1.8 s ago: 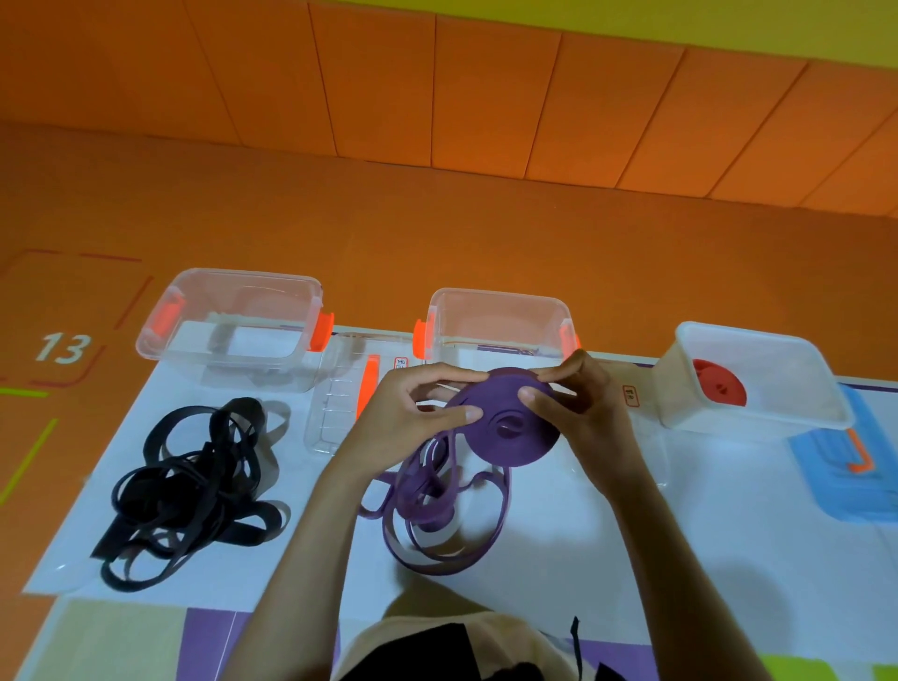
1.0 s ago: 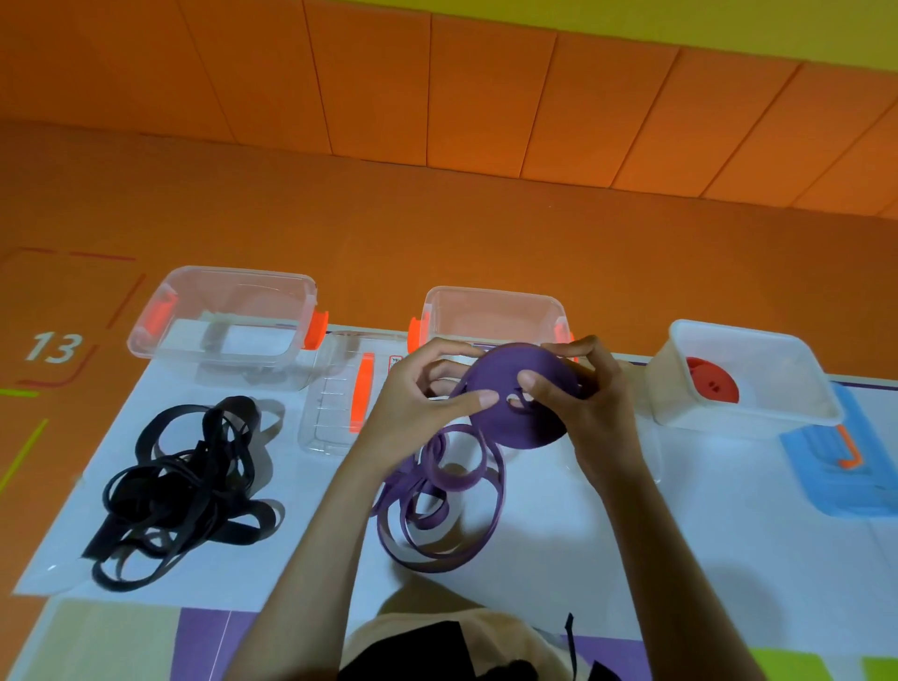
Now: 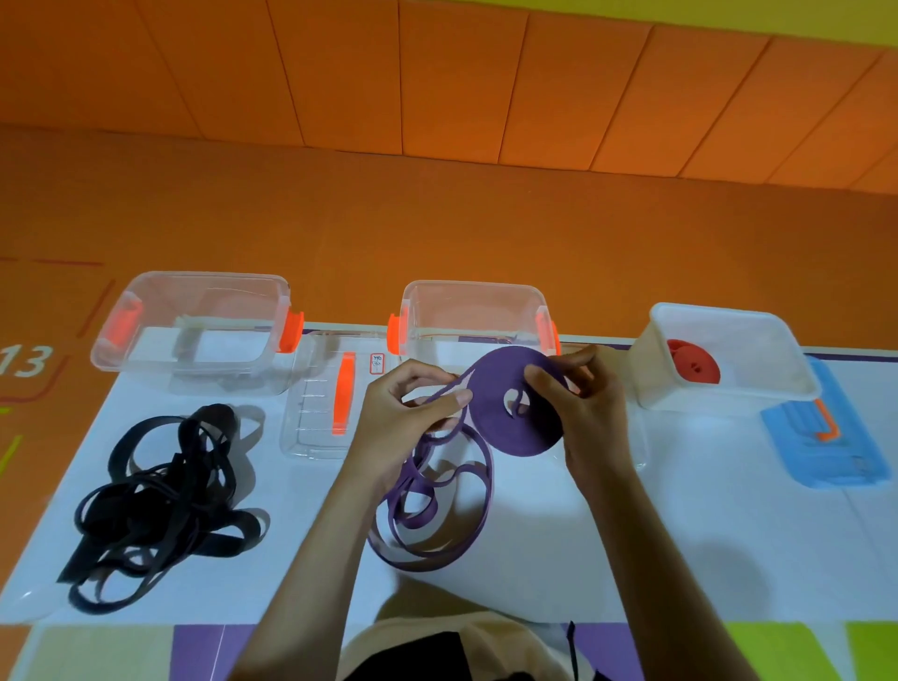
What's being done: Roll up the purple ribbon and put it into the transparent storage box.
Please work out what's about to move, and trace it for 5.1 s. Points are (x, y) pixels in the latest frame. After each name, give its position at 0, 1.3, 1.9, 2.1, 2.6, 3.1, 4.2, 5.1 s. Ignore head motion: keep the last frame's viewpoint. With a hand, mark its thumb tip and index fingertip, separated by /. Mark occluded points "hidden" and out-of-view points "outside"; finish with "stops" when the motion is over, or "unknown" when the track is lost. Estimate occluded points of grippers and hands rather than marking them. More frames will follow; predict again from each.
purple ribbon: (515, 402) (507, 337) (471, 356) (463, 363) (466, 362) (473, 358) stops
purple ribbon: (425, 506) (425, 506) (425, 506) (425, 506) (425, 506) (425, 506) (420, 493) (463, 468)
left hand: (469, 391)/(454, 382) (481, 329)/(460, 320) (461, 331)/(446, 333) (459, 337)/(443, 338) (457, 336)/(443, 338) (461, 345)/(452, 343) (386, 514)/(388, 511) (465, 441)/(463, 418)
right hand: (525, 373)/(552, 369) (533, 316)/(548, 316) (501, 351)/(511, 334) (492, 362)/(497, 356) (476, 363)/(486, 348) (491, 352)/(493, 348) (476, 495)/(472, 504) (490, 457)/(485, 459)

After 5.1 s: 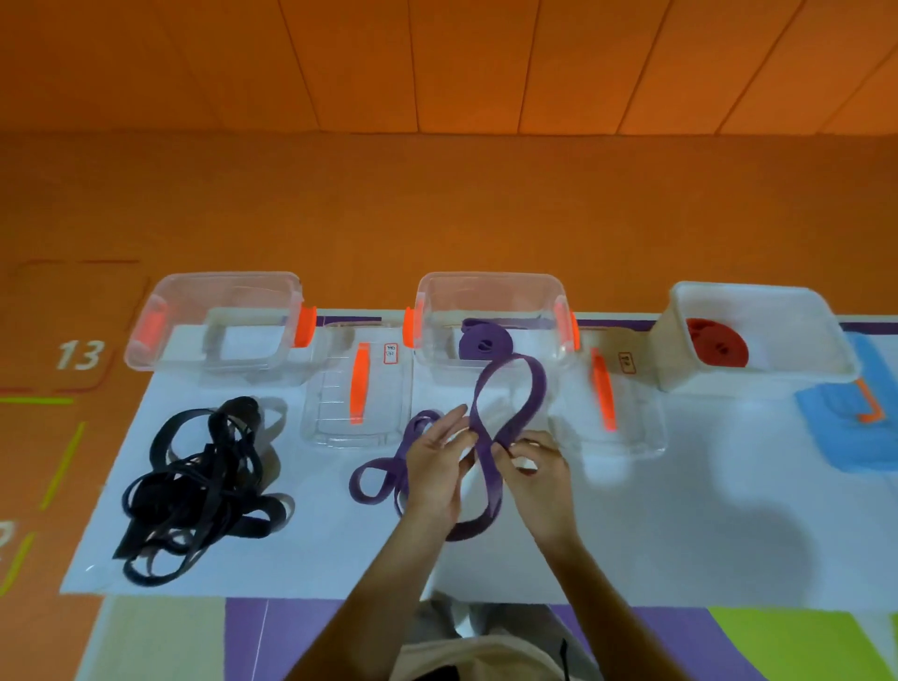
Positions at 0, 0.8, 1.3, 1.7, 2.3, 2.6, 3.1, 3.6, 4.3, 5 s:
purple ribbon: (474, 456) (466, 444) (477, 442) (496, 455) (515, 441) (525, 430) (523, 443) (531, 433) (536, 432) (526, 405)
left hand: (471, 433)/(468, 410) (499, 414)/(494, 398) (508, 431)/(508, 412) (516, 450)/(507, 431) (558, 441)/(549, 428) (566, 423)/(562, 408) (562, 434)/(555, 422) (567, 426)/(564, 410) (564, 433)/(572, 407) (550, 404)/(549, 380)
right hand: (496, 448)/(491, 450) (486, 458)/(489, 457) (563, 375)/(564, 379) (559, 398)/(567, 377) (584, 405)/(596, 401) (594, 401)/(589, 403) (584, 413)/(592, 408) (590, 405)/(587, 404) (590, 413)/(567, 416) (571, 409)/(551, 390)

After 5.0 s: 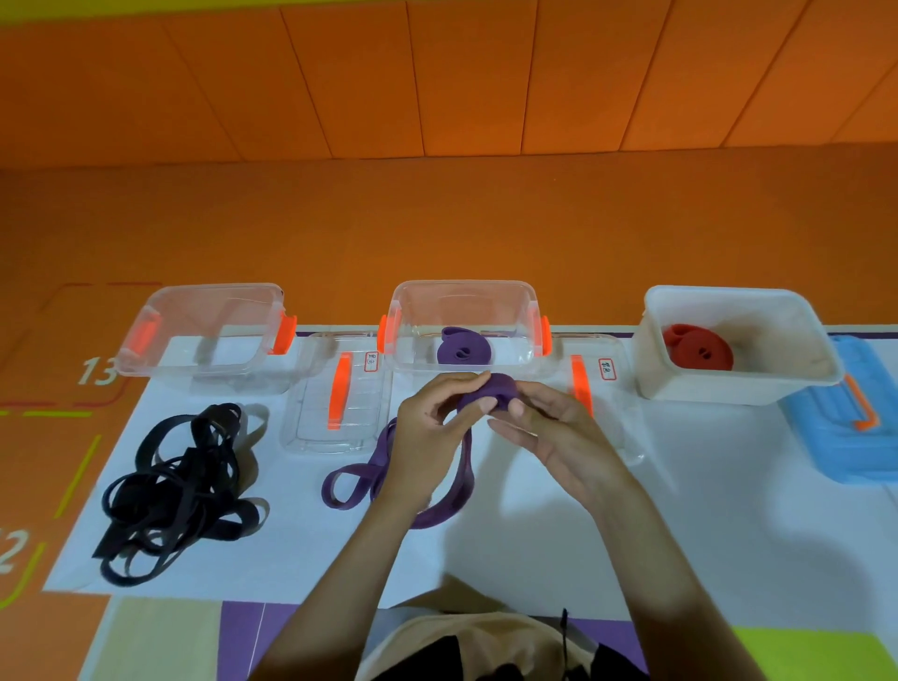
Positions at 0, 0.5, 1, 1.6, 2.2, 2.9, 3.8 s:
purple ribbon: (480, 404) (481, 393) (476, 392) (493, 414) (513, 402) (519, 409) (520, 384)
left hand: (488, 400)/(486, 375) (481, 393)/(481, 371) (471, 391)/(463, 378) (485, 416)/(488, 391) (502, 412)/(500, 382) (511, 406)/(520, 385) (504, 388)/(510, 363)
right hand: (508, 404)/(494, 386) (506, 389)/(502, 377) (489, 400)/(490, 364) (495, 417)/(494, 401) (521, 399)/(516, 393) (526, 412)/(525, 389) (528, 399)/(529, 373)

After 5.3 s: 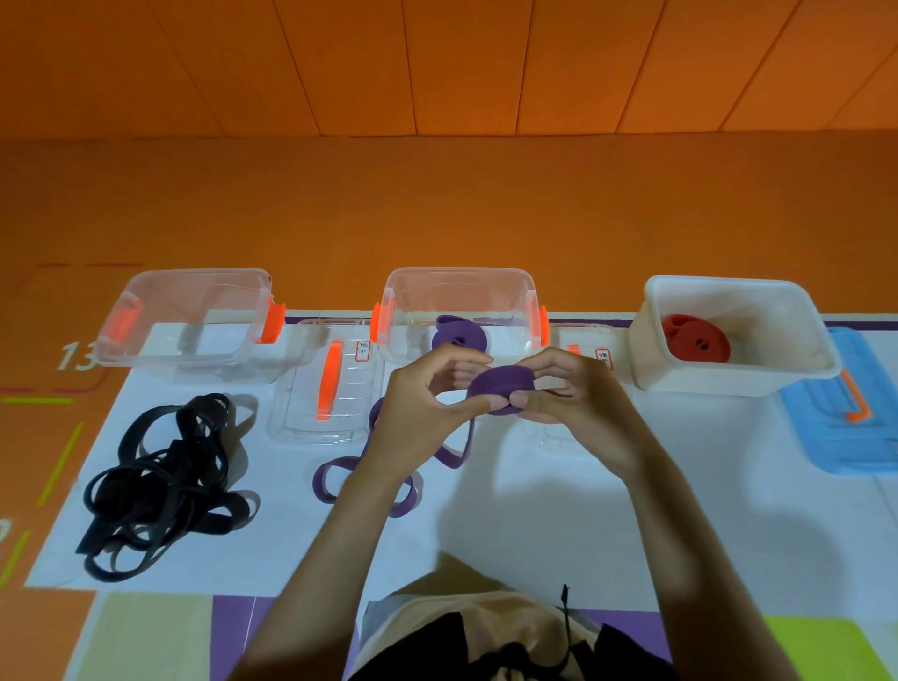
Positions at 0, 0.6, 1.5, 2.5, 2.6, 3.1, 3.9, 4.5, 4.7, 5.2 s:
purple ribbon: (501, 389) (496, 379) (475, 394) (435, 418) (433, 417) (360, 444) (375, 425) (451, 367) (461, 356) (479, 337)
left hand: (499, 393)/(487, 355) (484, 388)/(479, 345) (461, 410)/(467, 365) (427, 430)/(429, 406) (426, 434)/(427, 403) (353, 450)/(371, 402) (369, 426)/(372, 394) (444, 369)/(434, 333) (443, 363)/(436, 307) (450, 348)/(446, 303)
right hand: (508, 395)/(511, 375) (514, 382)/(518, 355) (484, 415)/(480, 377) (445, 444)/(449, 399) (436, 436)/(443, 398) (367, 463)/(375, 427) (389, 432)/(393, 388) (463, 370)/(476, 335) (476, 357)/(492, 335) (499, 352)/(508, 329)

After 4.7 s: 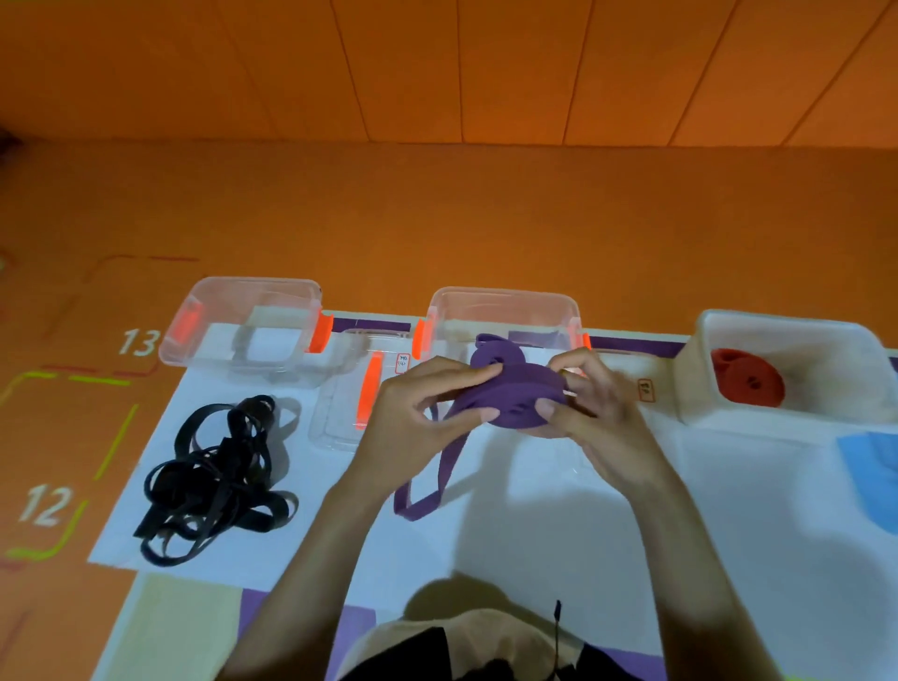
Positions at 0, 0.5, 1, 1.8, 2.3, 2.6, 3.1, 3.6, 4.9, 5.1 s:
purple ribbon: (514, 397) (536, 384) (484, 412) (397, 482) (385, 505) (397, 490) (465, 452) (519, 395) (559, 432) (528, 458)
left hand: (496, 403)/(494, 349) (507, 394)/(507, 350) (457, 413)/(455, 376) (372, 452)/(362, 449) (362, 487)/(361, 460) (365, 464)/(378, 441) (420, 447)/(423, 442) (410, 485)/(420, 467) (345, 552)/(356, 532) (367, 555)/(376, 511)
right hand: (529, 400)/(545, 377) (554, 399)/(563, 376) (503, 422)/(513, 386) (403, 506)/(444, 431) (388, 481)/(429, 472) (412, 463)/(418, 444) (475, 409)/(476, 404) (543, 349)/(544, 347) (589, 395)/(592, 391) (556, 418)/(555, 415)

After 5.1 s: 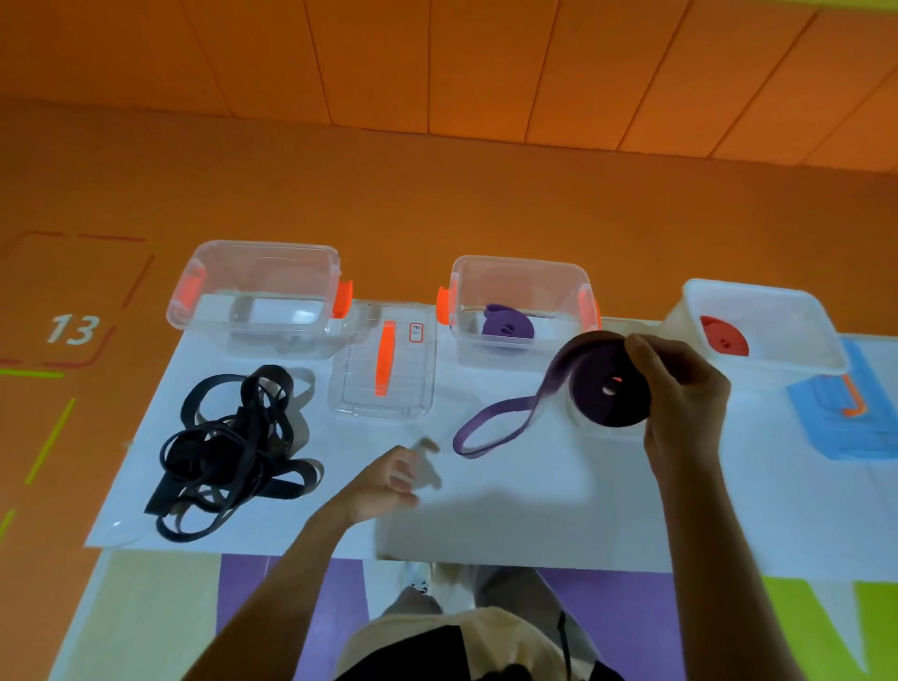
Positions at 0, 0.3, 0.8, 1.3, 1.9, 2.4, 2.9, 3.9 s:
purple ribbon: (609, 382) (609, 394) (651, 380) (666, 370) (646, 356) (595, 378) (531, 403) (591, 332)
left hand: (416, 506)/(420, 466) (436, 460)/(456, 426) (476, 470)/(483, 449) (499, 454)/(510, 446) (389, 396)/(395, 395) (376, 464)/(371, 459) (521, 386)/(524, 349) (567, 329)/(564, 307)
right hand: (633, 345)/(636, 340) (632, 354)/(630, 351) (681, 331)/(681, 328) (694, 317)/(695, 312) (671, 313)/(675, 305) (605, 331)/(609, 323) (525, 366)/(526, 350) (596, 313)/(615, 300)

